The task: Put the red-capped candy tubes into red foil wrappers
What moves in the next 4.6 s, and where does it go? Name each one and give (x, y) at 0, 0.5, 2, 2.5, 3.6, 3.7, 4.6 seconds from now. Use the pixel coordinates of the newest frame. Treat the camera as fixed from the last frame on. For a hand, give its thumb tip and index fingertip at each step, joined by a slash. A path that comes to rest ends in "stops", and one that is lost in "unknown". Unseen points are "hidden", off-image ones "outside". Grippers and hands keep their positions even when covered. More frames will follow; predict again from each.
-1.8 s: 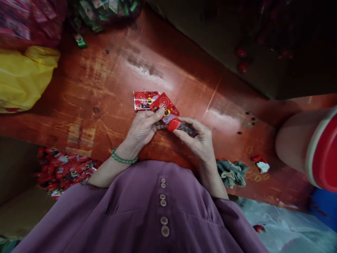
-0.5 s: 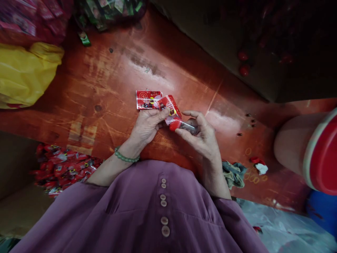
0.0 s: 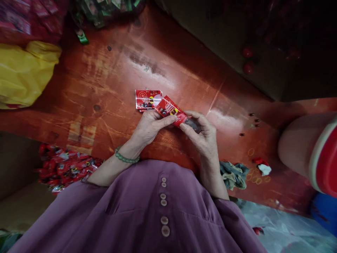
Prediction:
red-capped candy tube: (187, 123) (181, 121) (183, 120) (179, 122) hidden hidden hidden
red-capped candy tube: (249, 67) (249, 67) (249, 67) (249, 67) (249, 67) (249, 67) (258, 56)
left hand: (180, 116)/(179, 116) (178, 116)/(175, 115) (187, 120)/(182, 113) (180, 120)/(175, 120) unknown
right hand: (179, 125)/(181, 113) (173, 127)/(177, 115) (180, 123)/(176, 118) (171, 130)/(176, 117) (156, 111)/(153, 97) (154, 108)/(150, 98) (251, 50)/(255, 49)

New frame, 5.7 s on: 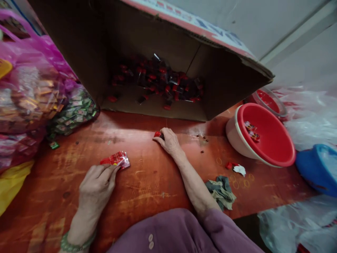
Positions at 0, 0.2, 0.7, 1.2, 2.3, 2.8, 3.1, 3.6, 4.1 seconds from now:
red-capped candy tube: (160, 134) (161, 137) (155, 148) (149, 174) (146, 175) (138, 173) (134, 176) (132, 175) (132, 171)
red foil wrapper: (114, 160) (116, 158) (117, 160) (126, 169) (133, 177) (120, 172) (111, 172) (108, 172) (112, 165)
left hand: (118, 166)/(119, 165) (121, 167)/(123, 163) (123, 165)/(121, 165) (132, 173)/(131, 171) (133, 183)/(140, 178) (126, 182)/(132, 174) (122, 175)/(126, 173) (121, 173)/(123, 170) (121, 168)/(124, 165)
right hand: (154, 137)/(159, 135) (154, 137)/(156, 136) (154, 151)/(153, 143) (146, 170)/(137, 162) (139, 172)/(131, 171) (135, 176)/(131, 167) (135, 179)/(130, 172) (134, 181)/(128, 173) (134, 175)/(129, 167)

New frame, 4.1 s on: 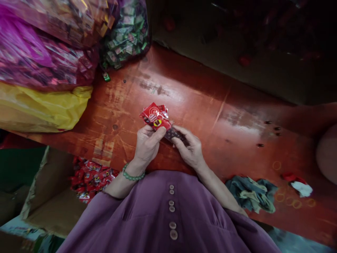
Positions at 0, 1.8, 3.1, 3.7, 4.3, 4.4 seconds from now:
red-capped candy tube: (210, 35) (210, 35) (207, 68) (193, 119) (189, 134) (188, 136)
red foil wrapper: hidden (154, 116) (155, 111) (167, 127) (170, 135) (169, 136)
left hand: (165, 126)/(166, 123) (122, 155)/(122, 145) (157, 121)/(161, 121) (169, 132)/(170, 132) (174, 137)/(173, 137) (174, 138)/(173, 138)
right hand: (173, 138)/(170, 127) (165, 124)/(158, 121) (201, 71)/(207, 54) (195, 121)/(192, 102) (187, 140)/(181, 129) (187, 142)/(178, 132)

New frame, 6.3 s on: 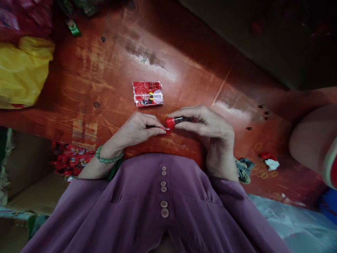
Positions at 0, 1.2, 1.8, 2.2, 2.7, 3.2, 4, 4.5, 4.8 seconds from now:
red-capped candy tube: (177, 122) (195, 111) (194, 120) (184, 123) (179, 129) (177, 130) (180, 117) (171, 117) (170, 116)
red foil wrapper: (161, 129) (163, 119) (165, 120) (163, 123) (163, 125) (161, 128) (162, 111) (153, 101) (150, 99)
left hand: (167, 133)/(167, 133) (161, 118)/(162, 123) (164, 123)/(161, 120) (166, 125)/(165, 122) (169, 129)/(169, 126) (171, 133)/(170, 130) (163, 123)/(163, 115) (167, 110)/(164, 110) (167, 110)/(163, 109)
right hand: (176, 127)/(166, 121) (189, 116)/(188, 97) (185, 126)/(185, 115) (180, 128)/(175, 120) (177, 132)/(167, 125) (176, 133)/(167, 129) (173, 123)/(170, 110) (171, 121)/(166, 110) (169, 121)/(167, 115)

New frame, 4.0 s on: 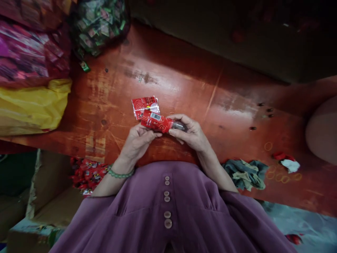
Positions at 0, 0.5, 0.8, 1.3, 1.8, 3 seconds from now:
red-capped candy tube: (175, 125) (167, 126) (166, 125) (169, 121) (170, 122) hidden
red foil wrapper: (156, 122) (148, 114) (146, 113) (151, 110) (154, 115) hidden
left hand: (157, 133)/(158, 125) (160, 121)/(159, 121) (161, 120)/(159, 120) (167, 122)/(168, 124) (170, 125)/(172, 123) unknown
right hand: (168, 131)/(166, 119) (167, 130)/(163, 120) (165, 130)/(164, 125) (169, 127)/(166, 125) (167, 129)/(169, 128) (159, 125)/(157, 119)

